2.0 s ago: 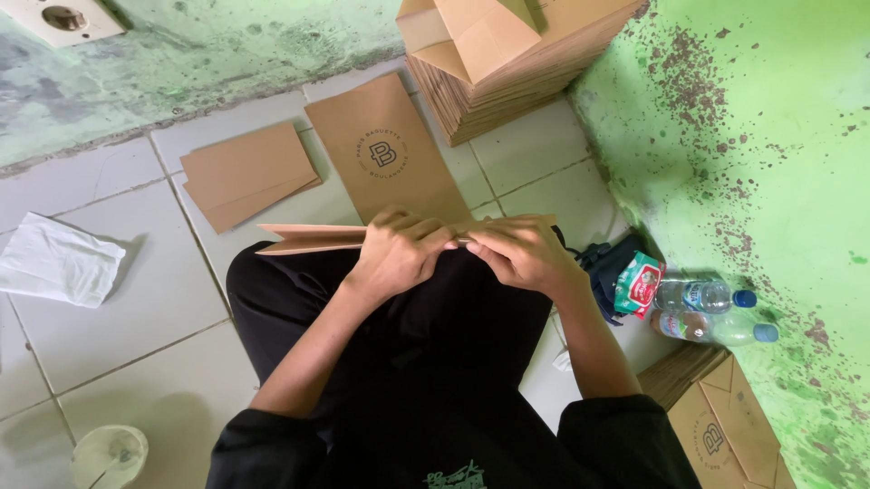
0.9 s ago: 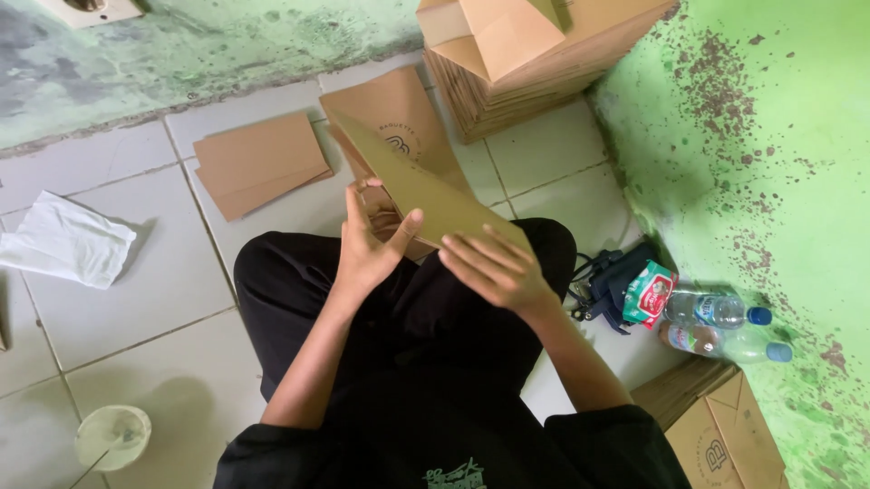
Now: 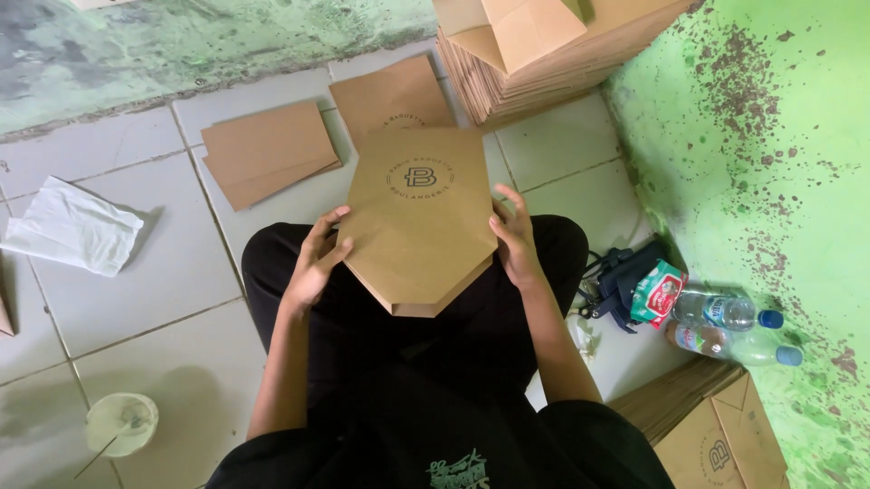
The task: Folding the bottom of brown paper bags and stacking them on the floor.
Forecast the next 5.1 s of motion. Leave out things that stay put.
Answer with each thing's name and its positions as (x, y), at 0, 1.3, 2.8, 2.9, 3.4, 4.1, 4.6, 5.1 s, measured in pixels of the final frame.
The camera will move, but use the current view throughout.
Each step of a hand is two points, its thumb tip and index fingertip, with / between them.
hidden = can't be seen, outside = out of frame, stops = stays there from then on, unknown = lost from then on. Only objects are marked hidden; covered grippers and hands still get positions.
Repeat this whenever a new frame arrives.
brown paper bag with logo: (420, 217) (401, 160) (398, 145) (398, 147) (399, 146) (402, 144) (395, 150) (404, 155)
left hand: (349, 242)/(347, 209) (357, 195)/(338, 195) (394, 179)/(378, 169) (396, 178)/(376, 169) (372, 172)/(356, 138) (376, 191)/(379, 168) (371, 206)/(373, 187) (373, 204)/(401, 190)
right hand: (490, 218)/(499, 185) (476, 179)/(476, 165) (402, 182)/(413, 141) (403, 184)/(415, 141) (435, 146)/(422, 117) (406, 193)/(387, 159) (431, 172)/(420, 155) (438, 202)/(421, 187)

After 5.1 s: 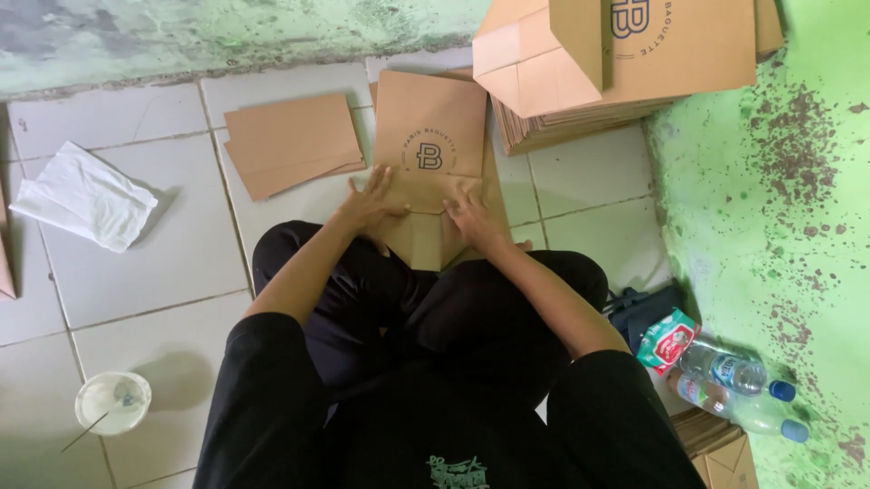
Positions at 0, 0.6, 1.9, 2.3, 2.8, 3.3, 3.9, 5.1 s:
brown paper bag with logo: (430, 166) (426, 163) (428, 149) stops
brown paper bag with logo: (617, 43) (617, 43) (617, 43) (617, 43) (617, 43) (617, 43) (614, 27) outside
left hand: (390, 213)/(421, 205) (386, 244)/(397, 218) (398, 225)/(400, 201) (385, 218)/(403, 197) (395, 225)/(417, 197) (394, 235)/(423, 194) (479, 113)/(484, 131) (577, 85)/(581, 45)
right hand: (457, 219)/(442, 200) (465, 255)/(456, 225) (469, 226)/(460, 198) (481, 228)/(466, 204) (471, 231)/(447, 196) (472, 223)/(469, 220) (558, 87)/(570, 57) (581, 60)/(589, 16)

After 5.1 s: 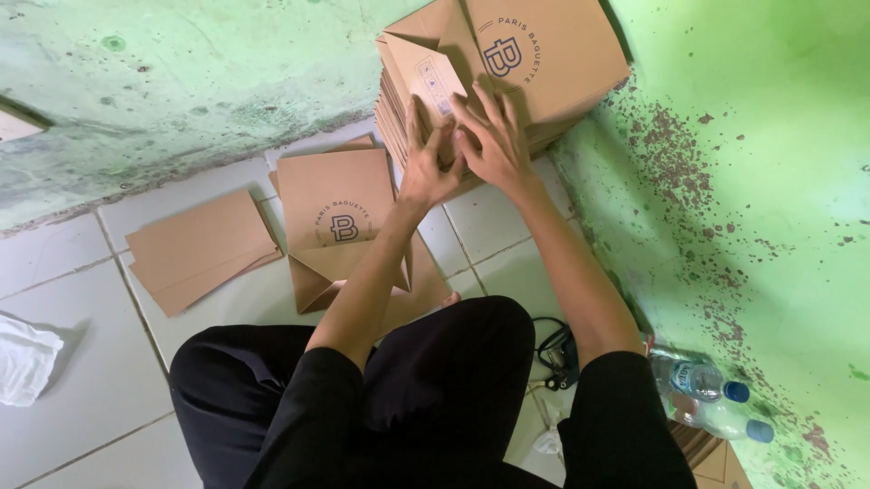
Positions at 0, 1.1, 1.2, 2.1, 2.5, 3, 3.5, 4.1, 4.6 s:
brown paper bag with logo: (343, 227) (343, 227) (343, 227) (337, 240) (344, 254) (345, 238) (343, 241) (334, 244) (313, 249)
left hand: (462, 153)/(455, 119) (456, 153)/(438, 114) (434, 179)/(419, 140) (336, 317)/(335, 260) (344, 331)/(336, 259) (366, 288)/(351, 261) (338, 288)/(329, 247) (295, 299)/(299, 269) (192, 300)/(158, 281)
right hand: (459, 132)/(452, 95) (447, 117)/(456, 79) (453, 114)/(458, 73) (387, 266)/(369, 249) (384, 324)/(361, 248) (384, 280)/(355, 229) (401, 271)/(397, 233) (405, 265)/(393, 238) (236, 290)/(245, 252)

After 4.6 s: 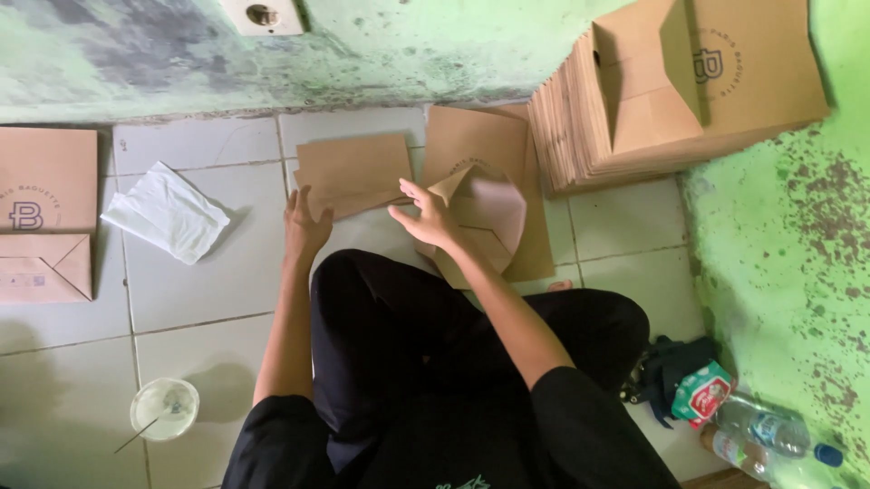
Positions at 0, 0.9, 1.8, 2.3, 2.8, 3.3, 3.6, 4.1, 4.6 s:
brown cardboard insert: (353, 170) (359, 165) (453, 224) (467, 215) (457, 213) (468, 222) hidden hidden hidden
left hand: (333, 211)/(310, 185) (318, 183)/(291, 163) (417, 235)/(412, 213) (478, 225)/(439, 206) (469, 243)/(469, 222) (428, 209)/(433, 205) (428, 202)/(434, 200) (451, 241)/(458, 216) (445, 223)/(445, 219)
right hand: (389, 211)/(402, 181) (401, 162)/(423, 144) (495, 212)/(531, 195) (494, 202)/(518, 203) (486, 206)/(498, 206) (497, 219)/(500, 192) (492, 217)/(492, 204) (467, 231)/(479, 204) (504, 213)/(503, 207)

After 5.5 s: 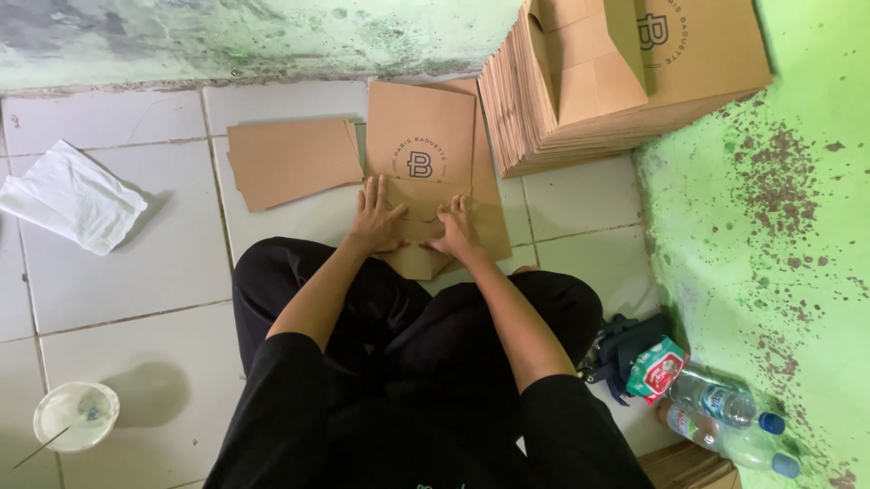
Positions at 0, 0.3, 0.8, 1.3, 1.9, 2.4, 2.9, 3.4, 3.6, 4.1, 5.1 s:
left hand: (407, 246)/(403, 208) (407, 242)/(406, 204) (406, 244)/(408, 202) (413, 242)/(408, 197) (405, 238)/(409, 196) (404, 239)/(409, 201) (405, 237)/(408, 202) (398, 250)/(407, 197) (403, 248)/(403, 198) (399, 248)/(404, 212) (390, 232)/(390, 227)
right hand: (419, 243)/(441, 199) (418, 224)/(436, 192) (438, 229)/(437, 215) (441, 247)/(445, 208) (428, 235)/(437, 199) (417, 241)/(429, 211) (422, 237)/(425, 214) (430, 230)/(423, 203) (415, 237)/(409, 195) (409, 237)/(414, 213) (441, 244)/(463, 244)

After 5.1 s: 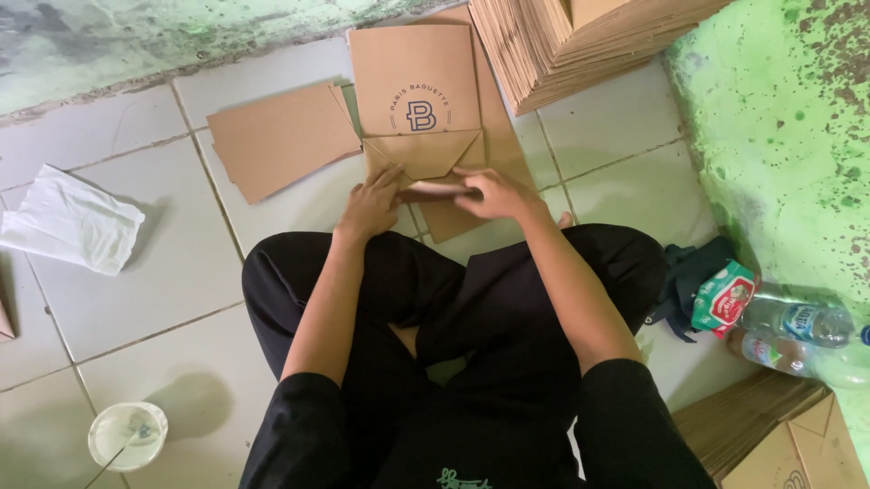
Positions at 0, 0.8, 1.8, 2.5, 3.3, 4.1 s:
brown paper bag with logo: (420, 117) (425, 119) outside outside outside outside
brown paper bag with logo: (618, 8) (618, 8) (618, 8) outside hidden hidden
flat brown paper bag with logo: (500, 152) (500, 152) (500, 152) (500, 152) (500, 152) (446, 131)
left hand: (396, 202)/(397, 197) (408, 201)/(413, 182) outside/(524, 17) outside outside (431, 205)/(409, 186)
right hand: (452, 206)/(476, 202) (450, 170)/(475, 146) outside outside (621, 8)/outside (503, 166)/(503, 169)

